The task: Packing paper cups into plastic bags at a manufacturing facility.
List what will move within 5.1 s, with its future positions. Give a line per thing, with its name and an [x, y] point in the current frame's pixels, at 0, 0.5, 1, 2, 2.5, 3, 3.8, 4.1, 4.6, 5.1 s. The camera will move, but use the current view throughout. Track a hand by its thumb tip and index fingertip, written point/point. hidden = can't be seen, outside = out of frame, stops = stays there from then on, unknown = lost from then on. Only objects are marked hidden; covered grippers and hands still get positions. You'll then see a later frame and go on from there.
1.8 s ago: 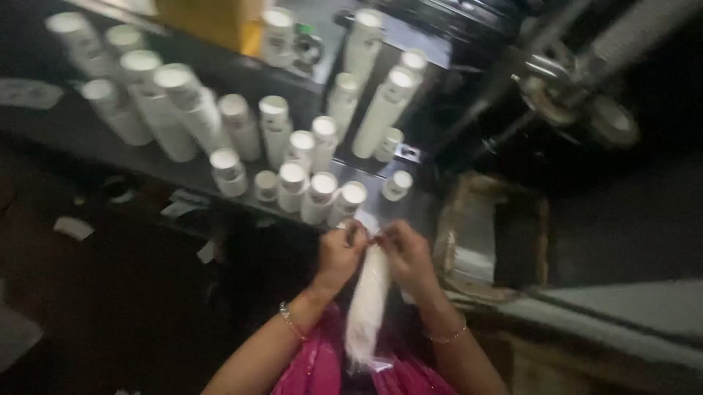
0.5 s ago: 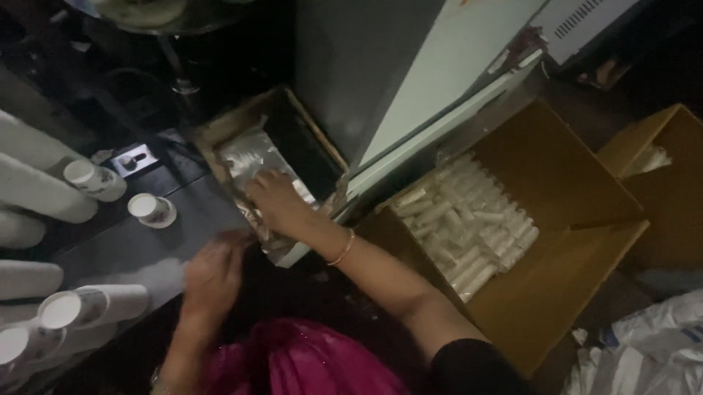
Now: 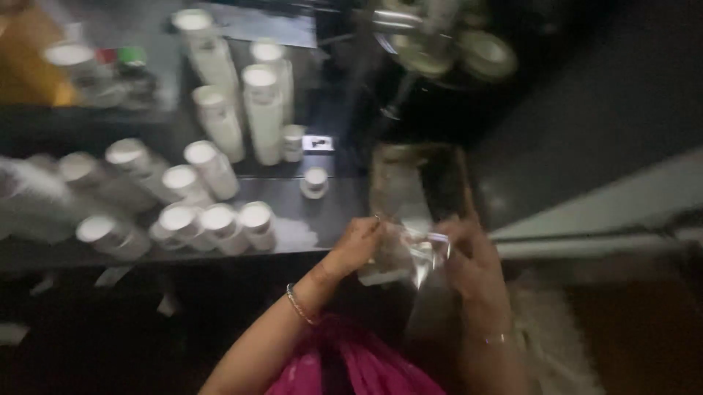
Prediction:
clear plastic bag: [423, 258] [336, 304] [327, 308] [325, 285] [321, 256] [325, 268] [404, 296] hidden hidden hidden
stack of paper cups: hidden hidden [233, 170] [275, 220] [275, 220] [321, 262] [405, 296] hidden hidden hidden
clear plastic bag: hidden hidden hidden hidden hidden hidden hidden [406, 190] [386, 232] [323, 260]
left hand: [393, 229]/[387, 234] [303, 267]/[298, 271] [287, 289]/[278, 288] [279, 256]/[285, 250] [297, 260]/[302, 259] [292, 250]/[292, 244] [341, 274]/[343, 261] [340, 262]/[338, 259] [328, 233]/[330, 231] [306, 240]/[315, 225]
right hand: [444, 248]/[442, 247] [288, 216]/[285, 203] [243, 168]/[247, 150] [328, 248]/[319, 259] [308, 217]/[305, 231] [318, 210]/[313, 210] [404, 292]/[402, 285] [412, 193]/[416, 187] [399, 214]/[399, 211] [332, 259]/[331, 255]

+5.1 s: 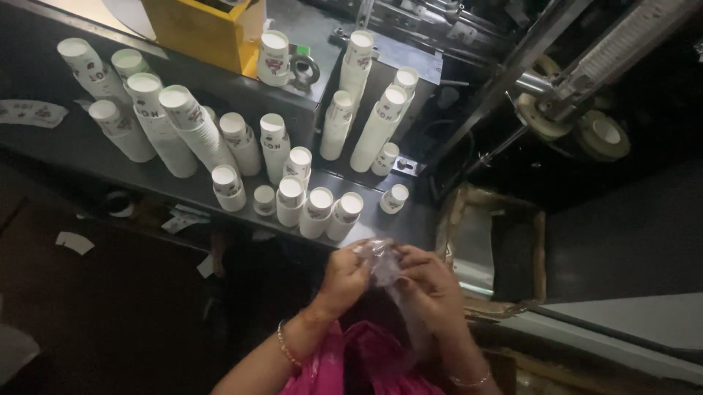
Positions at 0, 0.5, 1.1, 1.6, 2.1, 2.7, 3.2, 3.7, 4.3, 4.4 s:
clear plastic bag: [390, 280] [391, 285] [368, 309] [343, 276] [376, 315] [377, 328] [372, 305] [382, 273] [368, 307] [381, 327]
stack of paper cups: [345, 216] [345, 216] [345, 216] [345, 216] [345, 216] [345, 216] [345, 216] [351, 237] [366, 318] [376, 340]
left hand: [377, 257]/[388, 246] [326, 258]/[323, 266] [363, 272]/[361, 272] [286, 252]/[298, 249] [369, 277]/[372, 284] [366, 298]/[366, 297] [332, 254]/[340, 251] [332, 244]/[336, 243] [383, 283]/[385, 275] [392, 323]/[390, 290]
right hand: [401, 280]/[399, 277] [425, 282]/[427, 283] [401, 312]/[403, 314] [402, 294]/[408, 302] [423, 324]/[400, 325] [381, 292]/[384, 294] [368, 221]/[368, 221] [360, 226]/[357, 222] [400, 261]/[399, 260] [415, 256]/[416, 257]

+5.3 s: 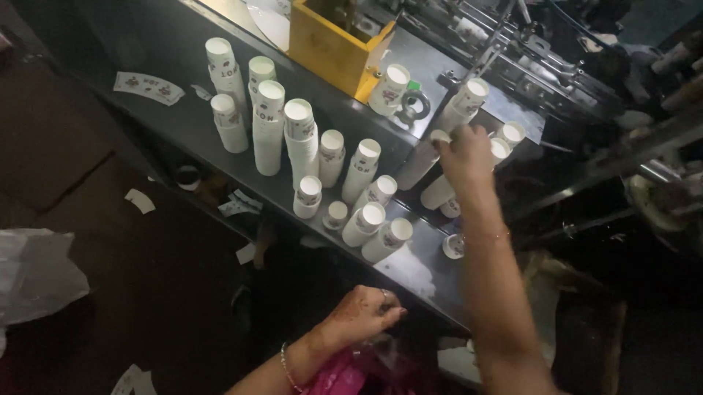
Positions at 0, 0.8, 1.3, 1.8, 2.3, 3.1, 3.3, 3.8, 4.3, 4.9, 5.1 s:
clear plastic bag: [382, 351] hidden hidden hidden hidden hidden hidden [393, 333] [447, 388] [424, 389] [415, 371]
stack of paper cups: [422, 160] [392, 255] [389, 259] [405, 242] [401, 238] stops
short stack of paper cups: [308, 196] [308, 196] [308, 196] [308, 196] [308, 196] [338, 214] [334, 212] [396, 282] [459, 321] [496, 308] [497, 293]
few nested paper cups: [335, 215] [335, 215] [335, 215] [335, 215] [335, 215] [332, 225] [331, 227] [377, 287] hidden hidden hidden
few nested paper cups: [454, 246] [454, 246] [454, 246] [454, 246] [462, 258] [457, 267] [455, 279] [441, 280] hidden hidden hidden
left hand: [402, 314]/[398, 309] [400, 277]/[398, 279] [412, 276]/[408, 275] [416, 261]/[411, 271] [313, 220]/[290, 217] [343, 236]/[335, 213] [336, 240]/[324, 222] [378, 307]/[390, 270] [425, 299]/[431, 307] [419, 314]/[426, 306] [414, 302]/[413, 293]
right hand: [435, 141]/[452, 138] [424, 268]/[429, 245] [426, 272]/[438, 256] [478, 243]/[500, 227] [467, 260]/[473, 245] [457, 275]/[467, 255] [456, 288]/[466, 266] [437, 284]/[441, 258] [437, 339]/[448, 299] [454, 314]/[479, 280] [460, 289]/[476, 269]

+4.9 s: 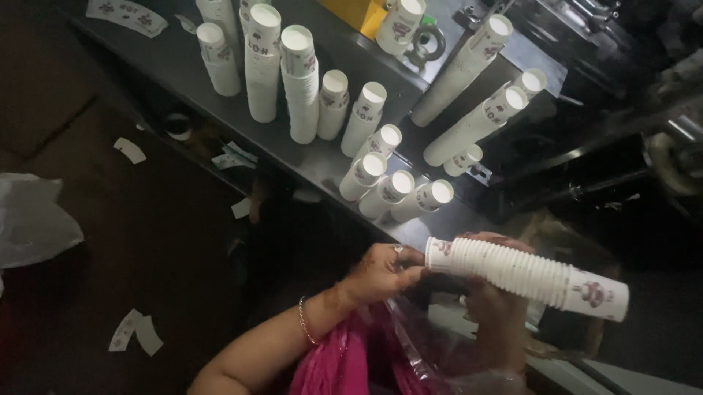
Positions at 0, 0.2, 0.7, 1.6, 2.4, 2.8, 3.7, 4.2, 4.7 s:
clear plastic bag: [423, 346] [415, 328] [398, 303] [412, 304] [404, 307] [406, 286] hidden hidden hidden
short stack of paper cups: [511, 272] [511, 256] [431, 249] [410, 220] [418, 200] stops
tall stack of paper cups: [475, 126] [475, 126] [475, 126] [475, 126] [475, 126] [473, 131] [474, 230] [505, 237] [464, 234]
left hand: [422, 274]/[429, 266] [418, 262]/[417, 253] [379, 239]/[378, 234] [408, 234]/[403, 227] [406, 255]/[398, 256] [395, 239]/[398, 238] [468, 256]/[452, 220] [472, 253]/[449, 218] [467, 255]/[449, 219]
right hand: [461, 276]/[491, 242] [467, 250]/[485, 231] [421, 247]/[428, 226] [427, 233]/[432, 205] [519, 112]/[545, 93] [492, 116]/[522, 94] [468, 238]/[494, 220] [505, 250]/[539, 228] [506, 241]/[531, 226]

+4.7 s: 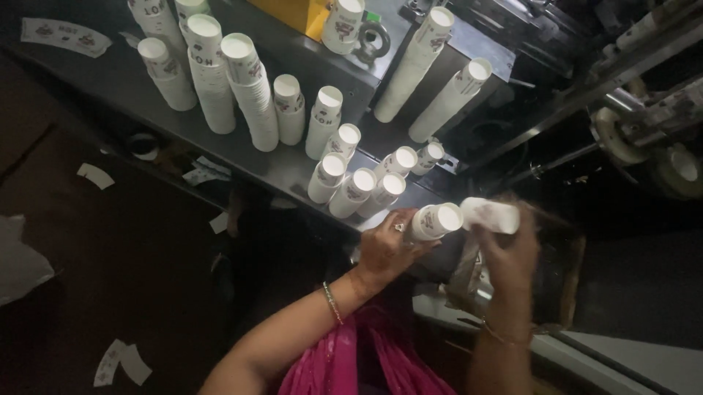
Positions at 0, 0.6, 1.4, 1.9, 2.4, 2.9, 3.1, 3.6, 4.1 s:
tall stack of paper cups: [434, 223] [440, 228] [430, 231] [440, 227] [442, 231] [426, 231] [458, 229] [436, 236] [443, 235]
left hand: [439, 242]/[418, 210] [437, 249]/[421, 216] [431, 252]/[419, 212] [427, 252]/[418, 217] [430, 247]/[414, 217] [421, 254]/[410, 217] [420, 251]/[407, 217] [415, 258]/[412, 225] [424, 255]/[408, 225]
right hand: [474, 224]/[495, 206] [436, 245]/[443, 215] [463, 235]/[478, 212] [438, 244]/[448, 208] [437, 247]/[453, 215] [461, 232]/[483, 207] [457, 242]/[475, 212] [441, 256]/[445, 218] [426, 255]/[435, 222]

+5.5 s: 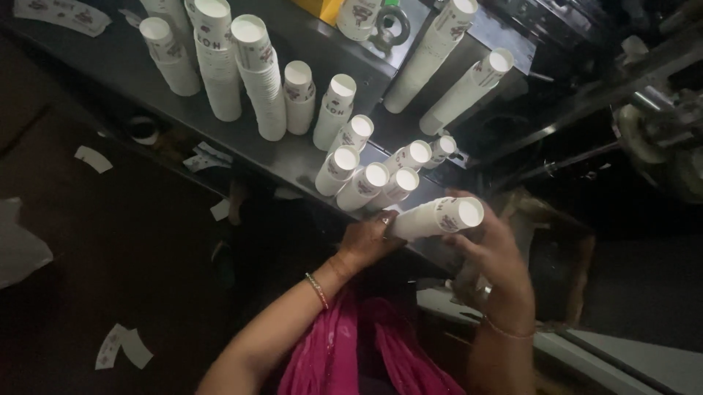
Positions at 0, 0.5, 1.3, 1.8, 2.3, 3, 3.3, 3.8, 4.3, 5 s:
tall stack of paper cups: [436, 218] [440, 220] [498, 215] [430, 219] [407, 203] [416, 204] [401, 185] [403, 176] stops
short stack of paper cups: [440, 150] [440, 150] [440, 150] [440, 150] [440, 150] [440, 150] [440, 150] [451, 146] [412, 216] [387, 209]
left hand: [404, 242]/[397, 213] [422, 244]/[408, 210] [422, 245]/[412, 211] [408, 240]/[389, 214] [378, 222]/[372, 221] [397, 220]/[394, 224] [398, 211]/[393, 215] [399, 219]/[393, 223] [361, 234]/[361, 232] [301, 172]/[297, 172]
right hand: [445, 238]/[449, 198] [428, 236]/[448, 208] [493, 223]/[524, 197] [421, 241]/[433, 206] [400, 220]/[410, 185] [404, 221]/[416, 189] [478, 165]/[496, 137] [436, 166]/[439, 141] [399, 231]/[419, 204] [410, 226]/[418, 212]

